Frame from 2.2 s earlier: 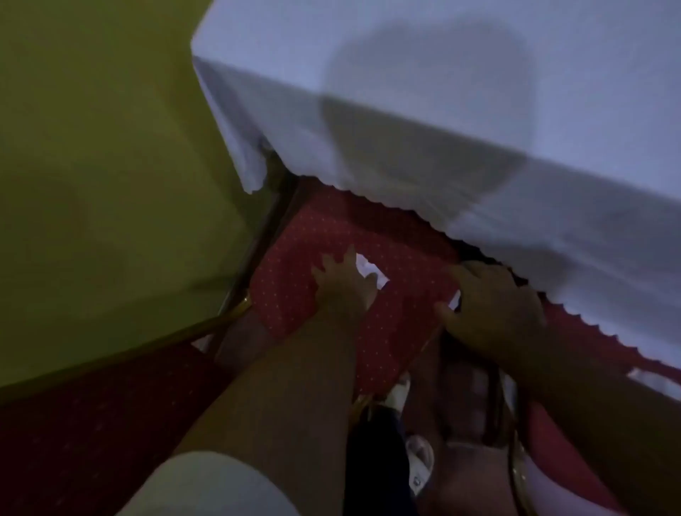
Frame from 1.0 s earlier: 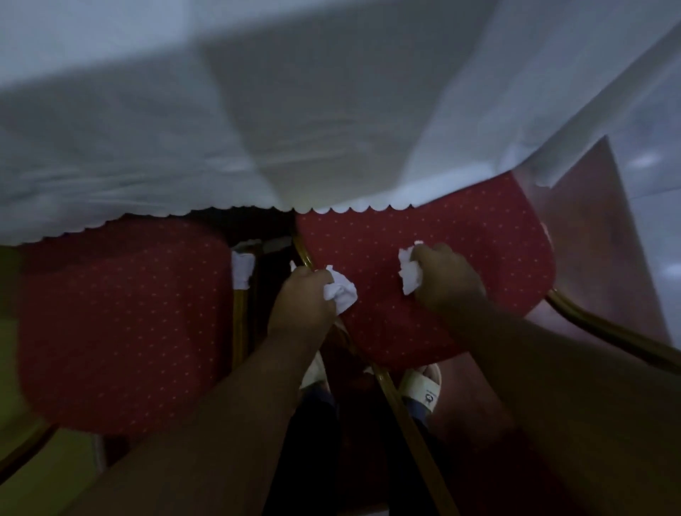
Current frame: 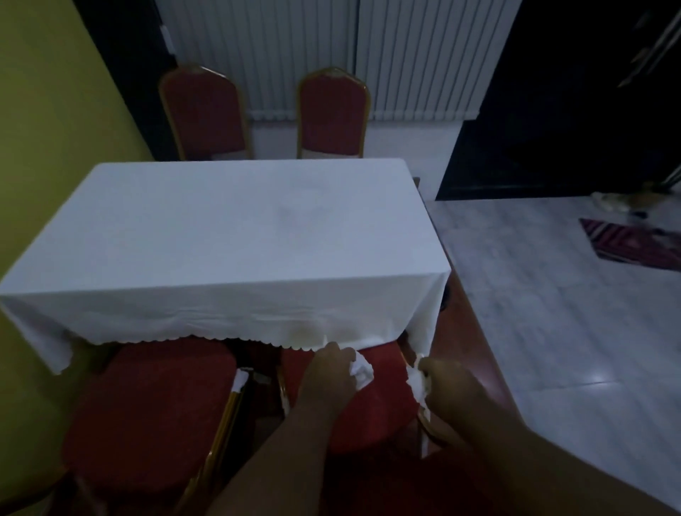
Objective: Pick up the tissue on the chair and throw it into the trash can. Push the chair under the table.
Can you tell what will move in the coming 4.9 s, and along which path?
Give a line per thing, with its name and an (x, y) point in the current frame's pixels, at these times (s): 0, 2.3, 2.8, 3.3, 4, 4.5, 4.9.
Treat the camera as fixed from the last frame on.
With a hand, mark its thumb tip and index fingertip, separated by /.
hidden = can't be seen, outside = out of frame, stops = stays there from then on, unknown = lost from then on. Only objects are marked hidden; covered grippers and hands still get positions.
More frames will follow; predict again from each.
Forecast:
crumpled white tissue: (361, 369) hidden (423, 260) (453, 241) hidden hidden hidden
crumpled white tissue: (418, 384) hidden (430, 253) (465, 240) hidden hidden hidden

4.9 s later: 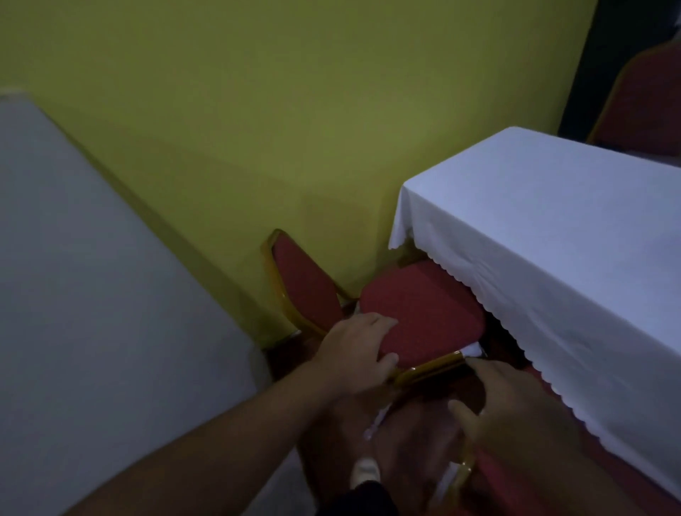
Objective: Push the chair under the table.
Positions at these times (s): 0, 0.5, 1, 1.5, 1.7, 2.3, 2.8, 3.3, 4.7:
red chair with gold frame: (402, 314) (398, 323) (398, 320) (424, 303) (427, 298) (419, 285) (439, 295) stops
red chair with gold frame: (564, 457) (564, 457) (564, 457) (564, 457) (564, 457) (564, 457) (564, 457) (551, 507) (557, 414)
left hand: (398, 354)/(396, 316) (265, 252)/(275, 243) (278, 255)/(288, 246) (338, 244)/(338, 236) (353, 236)/(349, 227) (388, 269)/(397, 261) outside outside (562, 400)/(542, 396)
right hand: (446, 403)/(464, 359) (261, 270)/(280, 267) (281, 271)/(290, 261) (334, 252)/(352, 255) (356, 250)/(371, 249) (383, 286)/(399, 282) outside outside (549, 434)/(586, 449)

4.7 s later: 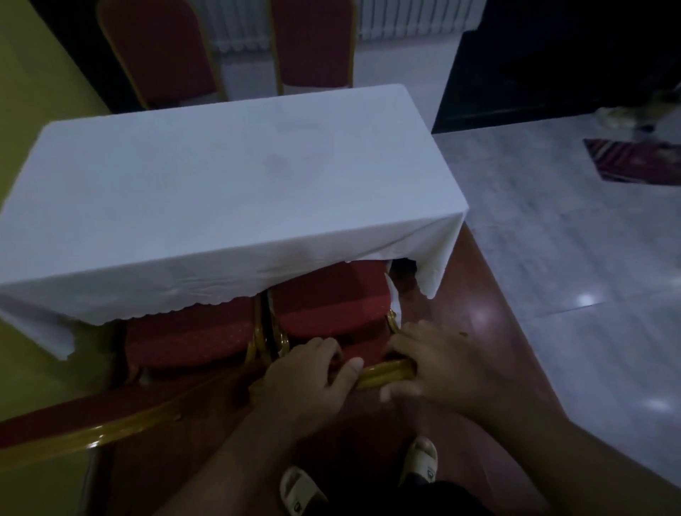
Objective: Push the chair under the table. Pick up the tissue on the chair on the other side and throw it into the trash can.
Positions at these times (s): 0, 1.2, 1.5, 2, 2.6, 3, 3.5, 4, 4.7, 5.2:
crumpled white tissue: hidden hidden (226, 131) (226, 131) (226, 131) (226, 131) (222, 148) (293, 133) (351, 147) (409, 117)
white paper napkin with dark wrapper: hidden hidden hidden (326, 149) (326, 149) (326, 149) (326, 149) (326, 149) (336, 159) (396, 114)
red chair with gold frame: (332, 317) hidden hidden hidden hidden hidden hidden hidden hidden (359, 463)
left hand: (359, 360)/(344, 363) (558, 63)/(532, 58) (522, 36)/(497, 33) (421, 12)/(401, 14) (330, 26)/(314, 30) (253, 103)/(237, 102) (228, 145)/(224, 149) (305, 119)/(304, 116) (360, 128)/(356, 135) (420, 82)/(417, 90)
right hand: (379, 392)/(390, 359) (586, 70)/(584, 57) (546, 31)/(537, 20) outside (339, 2)/(321, 1) (263, 52)/(248, 50) (267, 91)/(254, 94) (307, 92)/(292, 98) (348, 136)/(339, 141) (413, 76)/(405, 91)

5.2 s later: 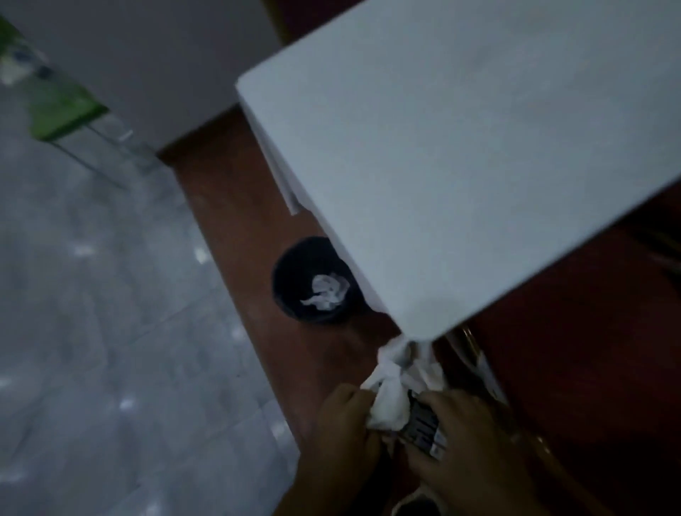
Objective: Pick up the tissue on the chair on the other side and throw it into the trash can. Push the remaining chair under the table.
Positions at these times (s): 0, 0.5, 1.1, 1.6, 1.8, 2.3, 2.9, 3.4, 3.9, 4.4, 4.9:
crumpled white tissue: (387, 398) (311, 291) (313, 278) (313, 278) (313, 278) (313, 278) hidden hidden hidden hidden hidden
white paper napkin with dark wrapper: (422, 399) (331, 301) (329, 286) (329, 286) (329, 286) (329, 286) hidden hidden hidden hidden hidden
left hand: (378, 423)/(380, 416) (287, 297)/(290, 298) (283, 273)/(286, 270) (291, 320)/(278, 278) (409, 423)/(350, 333) outside unknown
right hand: (406, 453)/(413, 405) (291, 298)/(306, 284) (289, 280)/(299, 271) (326, 363)/(332, 286) outside/(465, 363) outside unknown

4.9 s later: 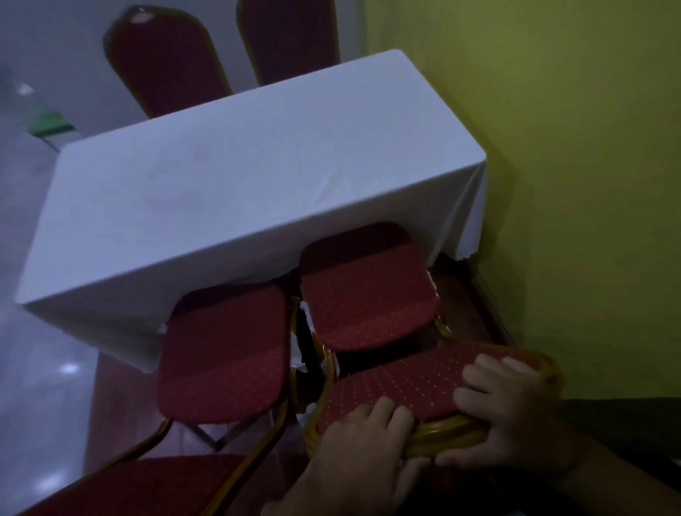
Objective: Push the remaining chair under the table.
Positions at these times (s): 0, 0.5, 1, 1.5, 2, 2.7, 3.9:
red chair with gold frame: (378, 314) (370, 303) (360, 284) (357, 277) (346, 276) stops
red chair with gold frame: (218, 367) (218, 367) (218, 367) (218, 367) (218, 367) (218, 384) (225, 331)
left hand: (432, 463)/(412, 422) (404, 424)/(381, 407) (368, 331)/(348, 320) (362, 310)/(344, 296) (118, 415)/(127, 382) outside (34, 458)/(31, 452)
right hand: (433, 451)/(470, 408) (405, 422)/(443, 382) (373, 330)/(406, 301) (366, 303)/(397, 283) (121, 450)/(162, 394) outside (67, 455)/(108, 416)

